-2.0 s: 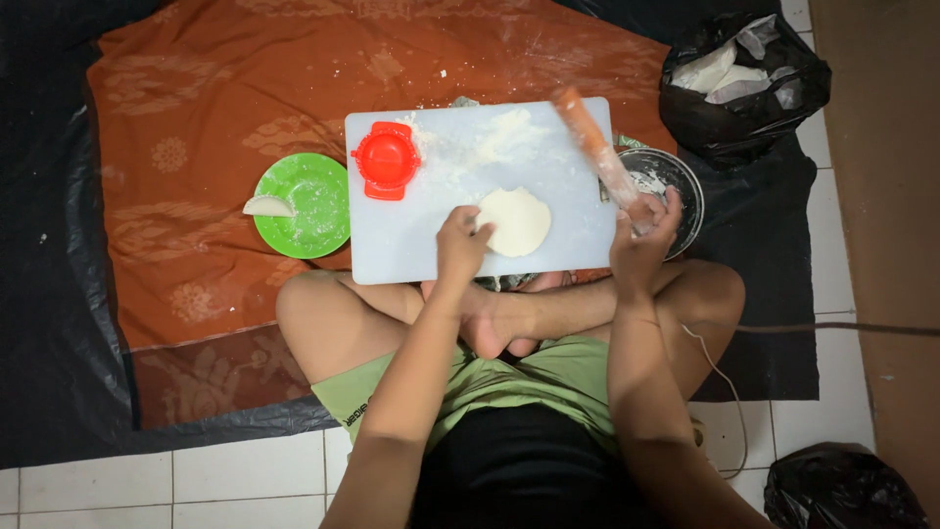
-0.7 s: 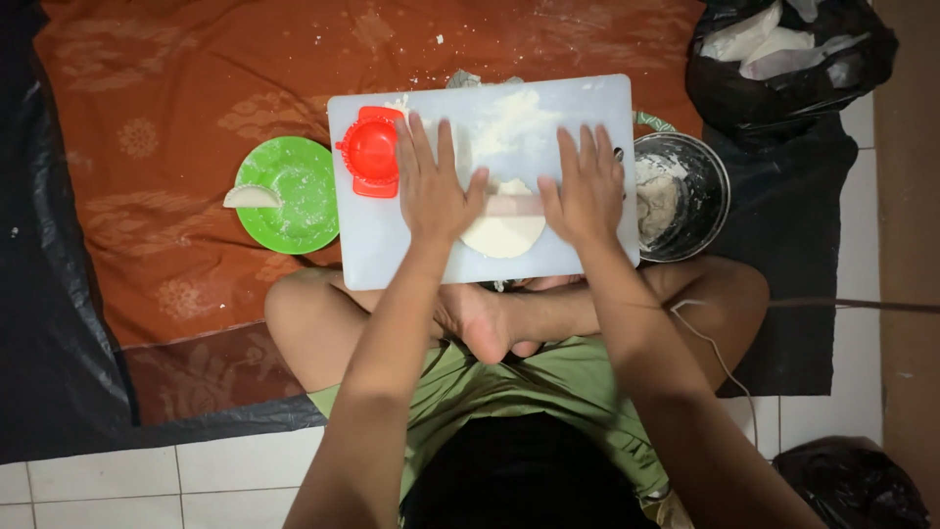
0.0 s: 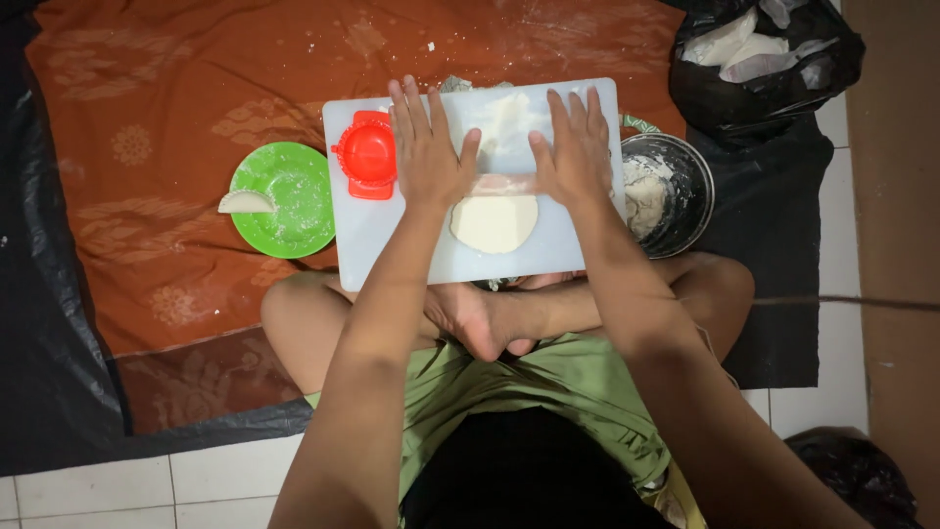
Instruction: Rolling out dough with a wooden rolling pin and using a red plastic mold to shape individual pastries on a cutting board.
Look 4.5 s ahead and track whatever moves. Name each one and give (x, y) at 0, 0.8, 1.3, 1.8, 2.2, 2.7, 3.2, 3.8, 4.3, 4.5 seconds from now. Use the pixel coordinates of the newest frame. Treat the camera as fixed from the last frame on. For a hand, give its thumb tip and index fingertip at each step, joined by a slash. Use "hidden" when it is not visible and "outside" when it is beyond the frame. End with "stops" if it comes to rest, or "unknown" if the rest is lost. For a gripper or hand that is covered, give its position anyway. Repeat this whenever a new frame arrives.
wooden rolling pin: (505, 185) (506, 194) (508, 213) (497, 236) (503, 226) (505, 243) (505, 215) (498, 191) (508, 201) (502, 227)
left hand: (478, 130)/(432, 91) (483, 156)/(446, 106) (485, 206)/(450, 163) (486, 257)/(457, 210) (486, 231)/(463, 196) (474, 226)/(453, 198) (480, 190)/(445, 151) (458, 137)/(425, 100) (477, 170)/(451, 121) (477, 215)/(446, 167)
right hand: (533, 135)/(550, 98) (536, 160)/(551, 126) (539, 200)/(551, 161) (530, 269)/(550, 219) (534, 237)/(554, 196) (531, 251)/(535, 212) (532, 194)/(541, 153) (525, 133)/(539, 101) (532, 161)/(552, 125) (532, 205)/(545, 167)

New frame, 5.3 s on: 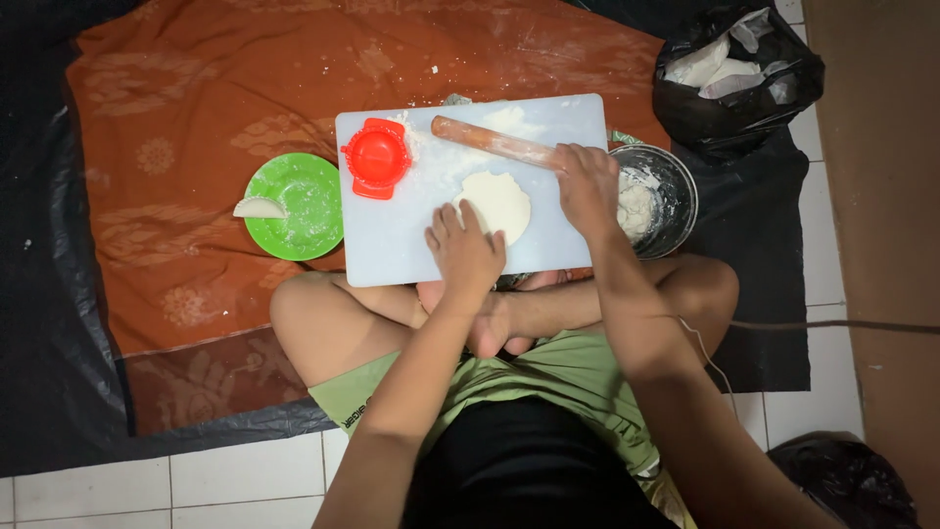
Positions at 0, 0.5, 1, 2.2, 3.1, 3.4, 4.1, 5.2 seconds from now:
red plastic pastry mold: (378, 157) (378, 157) (378, 157) (468, 212) stops
white dough wrapper / pastry: (493, 207) (492, 207) (529, 201) (562, 238) (481, 214) (477, 214) (467, 216) (464, 211)
left hand: (502, 235)/(465, 203) (472, 204)/(458, 204) (503, 192)/(495, 183) (514, 258)/(487, 233) (465, 217)/(439, 192) (450, 220)/(430, 198) (445, 224)/(429, 209) (435, 224)/(416, 202)
right hand: (558, 171)/(555, 149) (558, 182)/(559, 162) (590, 187)/(542, 175) (613, 214)/(577, 205) (509, 225)/(525, 204) (504, 225)/(524, 204) (492, 209)/(503, 186) (465, 248)/(464, 212)

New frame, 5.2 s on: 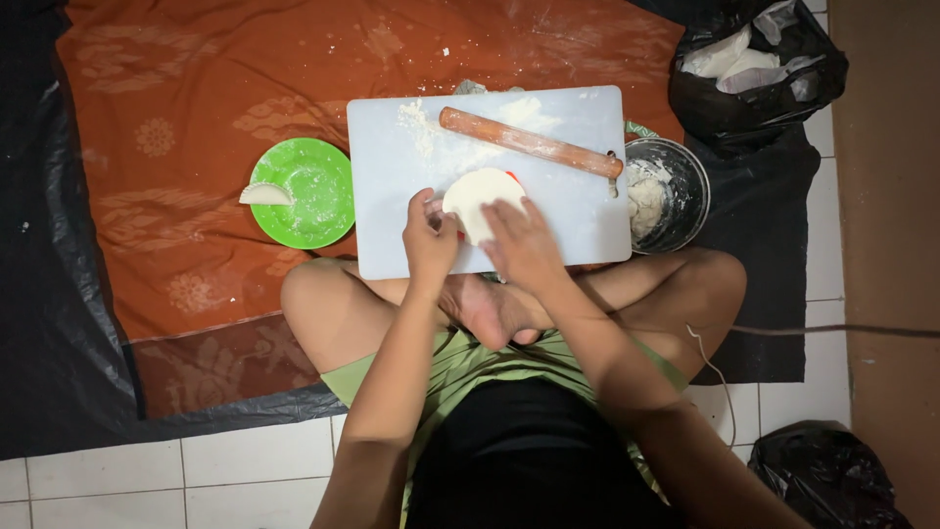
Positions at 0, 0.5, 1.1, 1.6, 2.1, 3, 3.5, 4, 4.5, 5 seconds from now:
red plastic pastry mold: (489, 207) (494, 216) (500, 225) (511, 230) (510, 237) (498, 220) (491, 218) (489, 219) (504, 219) (508, 221)
white dough wrapper / pastry: (483, 204) (483, 212) (498, 231) (508, 240) (508, 247) (497, 227) (489, 224) (487, 224) (501, 228) (507, 229)
left hand: (451, 215)/(431, 191) (458, 206)/(436, 185) (491, 220)/(476, 196) (504, 236)/(498, 212) (507, 229)/(495, 208) (492, 226)/(472, 210) (494, 234)/(465, 206) (477, 224)/(459, 208) (490, 214)/(476, 206) (501, 206)/(489, 197)
right hand: (481, 240)/(482, 204) (491, 201)/(483, 159) (511, 220)/(519, 181) (511, 222)/(520, 185) (522, 235)/(527, 183) (504, 229)/(523, 178) (499, 245)/(522, 177) (503, 226)/(520, 179) (504, 211)/(525, 178) (512, 211)/(528, 186)

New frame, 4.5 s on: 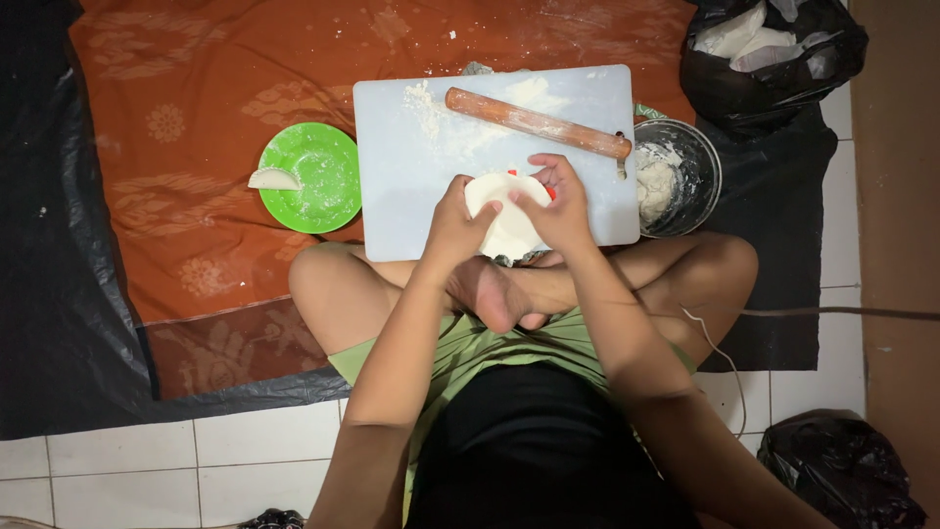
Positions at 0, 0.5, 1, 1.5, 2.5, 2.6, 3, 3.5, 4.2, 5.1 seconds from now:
red plastic pastry mold: (511, 204) (515, 206) (509, 207) (495, 204) (505, 216) (506, 218) (507, 214) (506, 203) (503, 206) (528, 229)
white dough wrapper / pastry: (508, 213) (514, 214) (509, 214) (495, 212) (505, 227) (505, 228) (507, 224) (505, 208) (503, 207) (531, 224)
left hand: (497, 199)/(483, 191) (508, 190)/(496, 182) (497, 196)/(484, 193) (492, 211)/(467, 205) (496, 213)/(486, 204) (504, 211)/(491, 196) (503, 202)/(493, 197) (501, 218)/(474, 200) (436, 202)/(459, 200) (544, 241)/(529, 218)
right hand: (511, 196)/(533, 163) (519, 196)/(536, 170) (527, 207)/(537, 167) (501, 229)/(517, 168) (509, 209)/(515, 191) (507, 211)/(510, 193) (519, 210)/(543, 155) (520, 215)/(553, 154) (536, 204)/(553, 157) (592, 183)/(551, 213)

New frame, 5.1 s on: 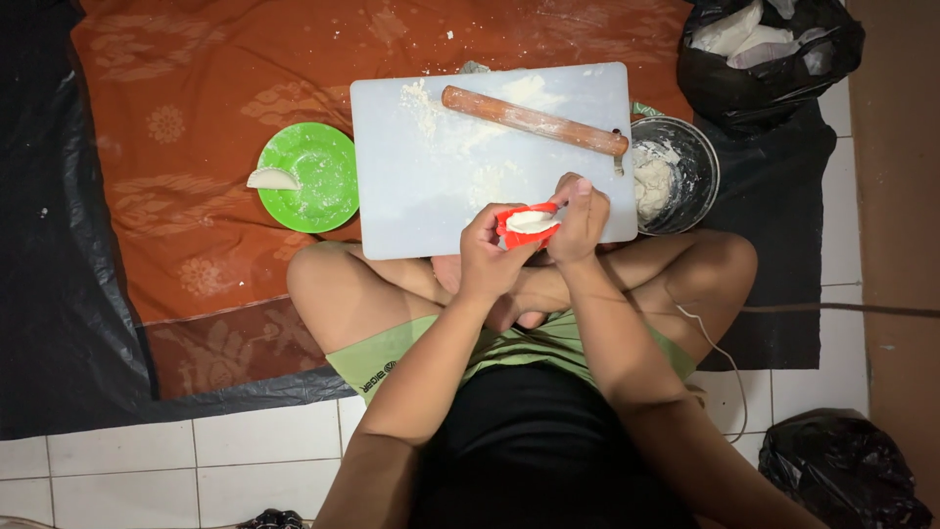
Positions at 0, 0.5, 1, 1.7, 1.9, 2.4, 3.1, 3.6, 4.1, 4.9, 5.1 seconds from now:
red plastic pastry mold: (527, 226) (516, 218) (510, 212) (488, 174) (470, 168) (499, 210) (506, 185) (478, 195) (453, 197) (438, 192) (442, 192)
white dough wrapper / pastry: (530, 222) (517, 214) (515, 205) hidden hidden hidden (485, 179) (417, 203) (255, 185) (257, 160) (257, 160)
small strip of dough: hidden hidden hidden (528, 185) (532, 189) (526, 159) stops
left hand: (543, 239)/(528, 216) (524, 229)/(514, 213) (518, 227)/(509, 207) (483, 175)/(465, 153) (455, 165)/(444, 155) (486, 194)/(480, 161) (510, 196)/(476, 166) (426, 188)/(416, 174) (257, 180)/(239, 185) (251, 155)/(242, 147) (250, 153)/(233, 142)
right hand: (591, 180)/(550, 211) (545, 211)/(526, 190) (527, 210)/(551, 152) (515, 201)/(528, 168) (518, 200)/(530, 171) (519, 192)/(513, 201) (532, 188)/(531, 190) (519, 185)/(519, 188) (503, 190)/(502, 193) stops

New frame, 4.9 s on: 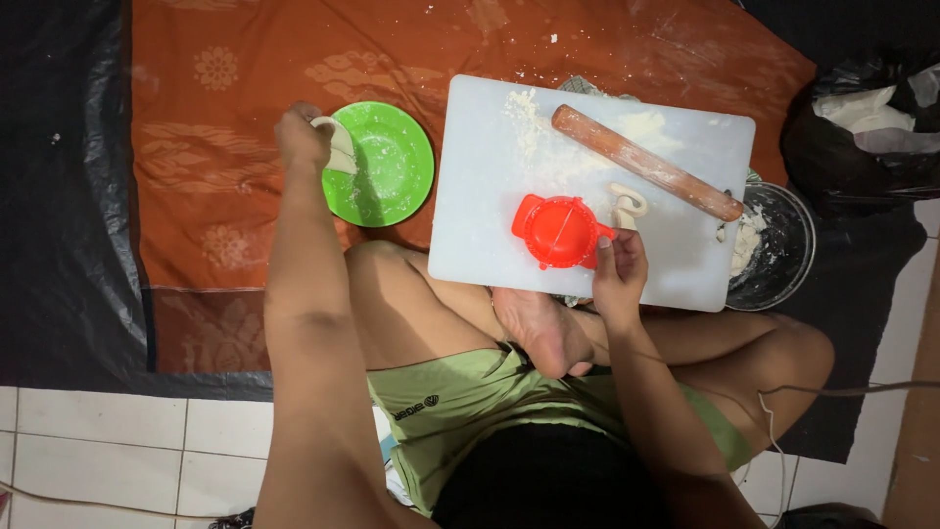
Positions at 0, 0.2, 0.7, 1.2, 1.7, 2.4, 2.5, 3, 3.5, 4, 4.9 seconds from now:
red plastic pastry mold: (561, 231) (564, 231) (570, 232) (565, 239) (489, 143) (510, 126) stops
white dough wrapper / pastry: (335, 134) (336, 134) (344, 133) (360, 129) stops
small strip of dough: (629, 204) (629, 204) (629, 204) (629, 204) (619, 197) (600, 223) (599, 222) (618, 204) stops
large lump of dough: (746, 240) (746, 240) (746, 240) (746, 240) (746, 240) (746, 240) (746, 240) (715, 223) (719, 217) (712, 211) (713, 221)
left hand: (327, 126)/(320, 116) (327, 124)/(311, 108) (323, 103)/(326, 99) (520, 206)/(522, 184) (474, 145)/(443, 139) (616, 256)/(622, 216) (618, 250)/(622, 216) (644, 222)/(642, 201) (648, 220)/(636, 201) (654, 222)/(643, 206) (655, 222)/(643, 207)
right hand: (608, 237)/(605, 236) (611, 235)/(607, 236) (604, 240)/(601, 239) (594, 234)/(592, 230) (628, 233)/(626, 198) (675, 250)/(669, 222) (742, 238)/(736, 217) (710, 227)/(741, 203) (724, 208)/(753, 195) (665, 199)/(673, 194) (722, 199)/(719, 185)

